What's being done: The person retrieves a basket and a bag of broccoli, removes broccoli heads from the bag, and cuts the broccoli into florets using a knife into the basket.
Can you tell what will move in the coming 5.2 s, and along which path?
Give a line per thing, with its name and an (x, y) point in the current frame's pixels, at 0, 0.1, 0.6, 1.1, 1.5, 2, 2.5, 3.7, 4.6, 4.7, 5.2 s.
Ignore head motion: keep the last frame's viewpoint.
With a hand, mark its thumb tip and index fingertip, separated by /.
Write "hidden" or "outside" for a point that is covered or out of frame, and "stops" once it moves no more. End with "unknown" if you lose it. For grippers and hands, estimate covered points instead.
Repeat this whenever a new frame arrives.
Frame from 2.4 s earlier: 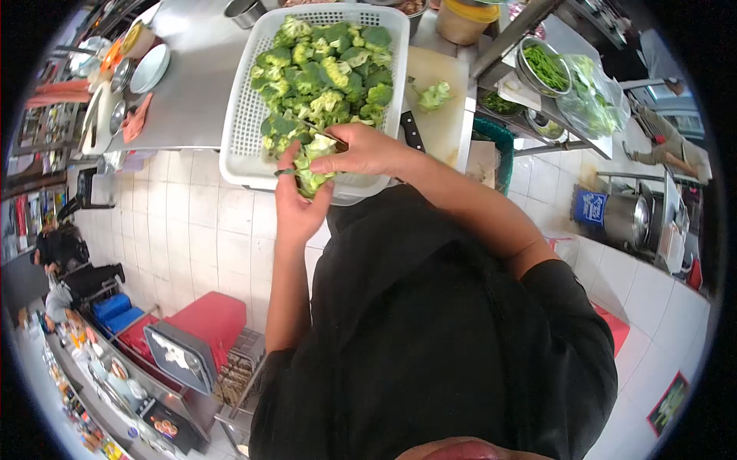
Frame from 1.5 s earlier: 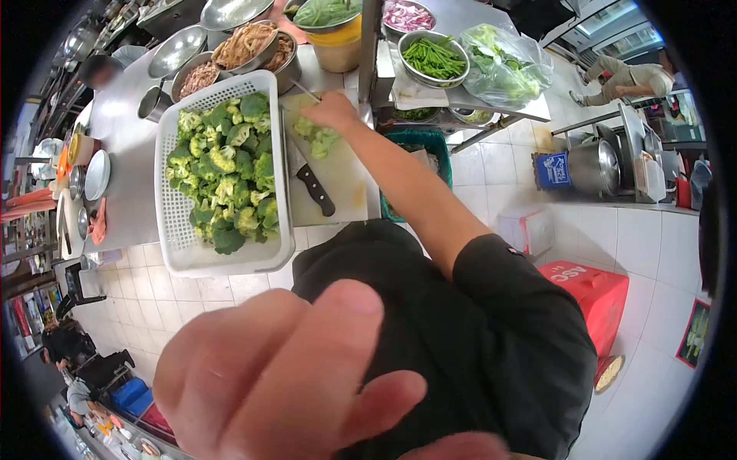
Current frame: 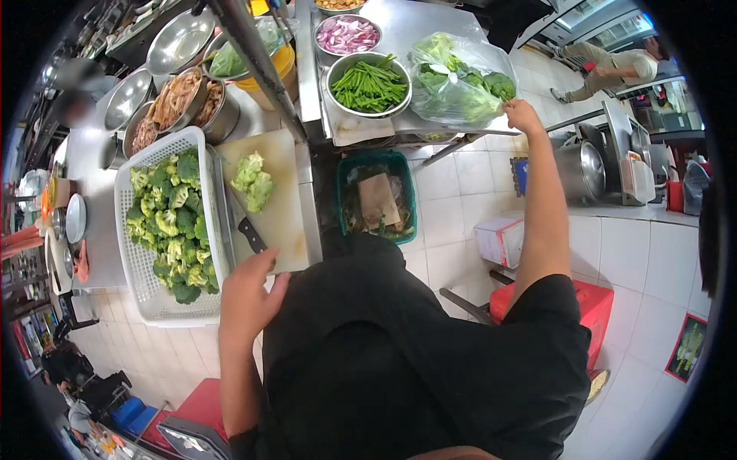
small paring knife: hidden hidden hidden (516, 68) (522, 69) (483, 99) (409, 123) (159, 291) (179, 269) (178, 261) (172, 284)
whole broccoli head: (496, 87) (496, 87) (495, 87) (500, 71) (496, 66) (491, 52) (334, 136) (146, 283) (157, 279) (151, 282) (157, 288)
left hand: (285, 276)/(276, 251) (282, 275)/(274, 252) (300, 264)/(294, 242) (288, 264)/(283, 248) (290, 254)/(286, 236) (274, 254)/(269, 236) (279, 232)/(279, 202) (154, 298)/(149, 294) (161, 295)/(150, 291) (162, 297)/(149, 294) (170, 301)/(151, 298)
right hand: (504, 106)/(507, 112) (507, 103)/(511, 110) (497, 95)/(507, 84) (509, 75)/(520, 68) (514, 65)/(521, 57) (505, 57)/(490, 56) (368, 124)/(368, 112) (161, 298)/(160, 264) (171, 275)/(185, 257) (174, 272)/(186, 251) (169, 291)/(172, 256)

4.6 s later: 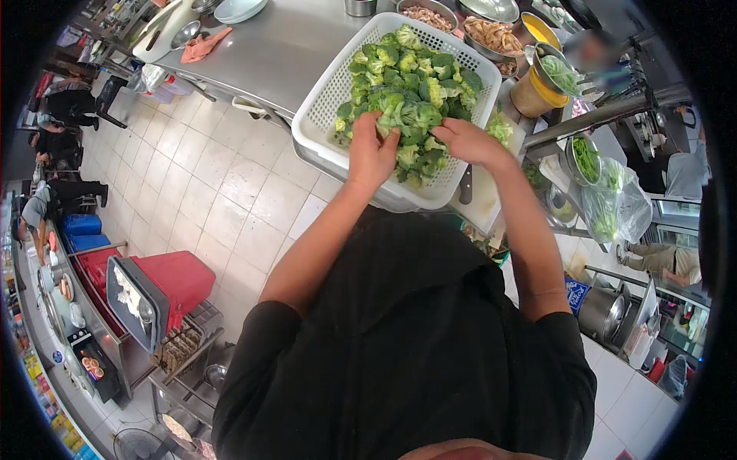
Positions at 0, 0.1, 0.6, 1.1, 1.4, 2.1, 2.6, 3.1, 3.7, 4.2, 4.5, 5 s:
small paring knife: (433, 133) (452, 129) (425, 136) (428, 137) (435, 137) (450, 136) hidden hidden hidden (438, 110) (454, 107) (435, 136)
whole broccoli head: (405, 117) (398, 112) (411, 124) (413, 125) (415, 124) (418, 128) (426, 134) (427, 136) (431, 139) (434, 147) (428, 145) (425, 152)
left hand: (394, 133)/(379, 118) (395, 135)/(380, 117) (408, 146)/(399, 124) (408, 150)/(401, 128) (409, 152)/(405, 127) (409, 155)/(405, 132) (416, 164)/(418, 139) (414, 166)/(419, 140) (414, 167)/(419, 144) (414, 170)/(421, 146) (412, 168)/(416, 145) (413, 163)/(414, 140)
right hand: (434, 130)/(439, 131) (454, 134)/(456, 130) (432, 140)/(444, 121) (431, 140)/(441, 126) (424, 135)/(435, 133) (455, 135)/(461, 120) (445, 145)/(455, 120) (444, 153)/(452, 133) (449, 155)/(457, 138) (431, 123)/(435, 117) (461, 121)/(464, 124) (446, 148)/(447, 141)

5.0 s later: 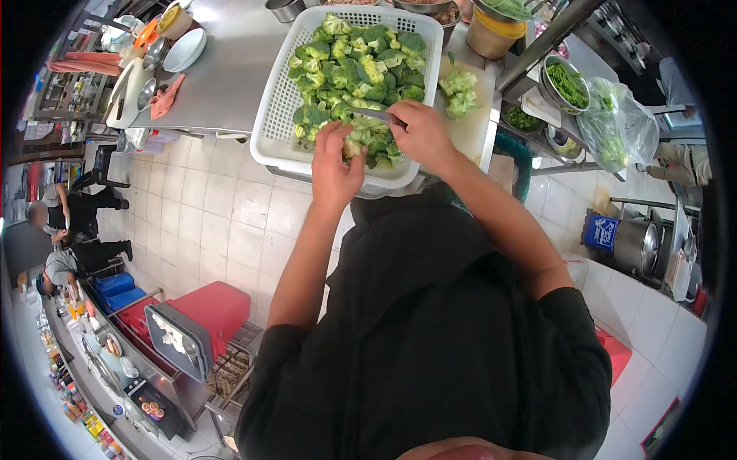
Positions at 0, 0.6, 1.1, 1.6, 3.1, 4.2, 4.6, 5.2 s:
small paring knife: (374, 114) (377, 124) (432, 176) (538, 148) (362, 103) (350, 107) (355, 108) (377, 96)
whole broccoli head: (367, 133) (358, 127) (343, 118) (347, 114) (329, 116) (330, 104) (335, 104) (331, 97)
left hand: (361, 149)/(350, 127) (357, 141)/(341, 124) (344, 137)/(324, 123) (337, 130)/(318, 111) (306, 122)/(324, 120) (318, 110)/(322, 118) (324, 109)/(327, 116) (332, 108)/(330, 114)
right hand: (388, 122)/(389, 114) (376, 132)/(377, 126) (424, 150)/(426, 150) (533, 161)/(540, 162) (360, 112)/(364, 92) (361, 112)/(367, 89) (361, 109)/(368, 90) (387, 103)/(389, 100)

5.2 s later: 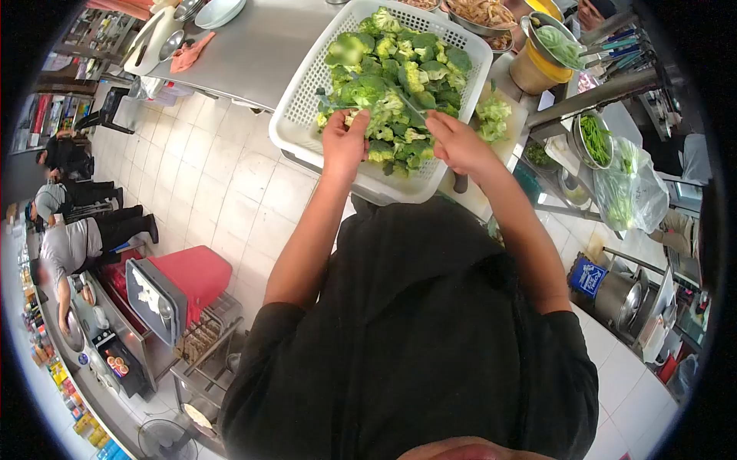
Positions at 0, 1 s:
small paring knife: (416, 109) (406, 126)
left hand: (366, 110)/(363, 115) (382, 135)/(362, 121)

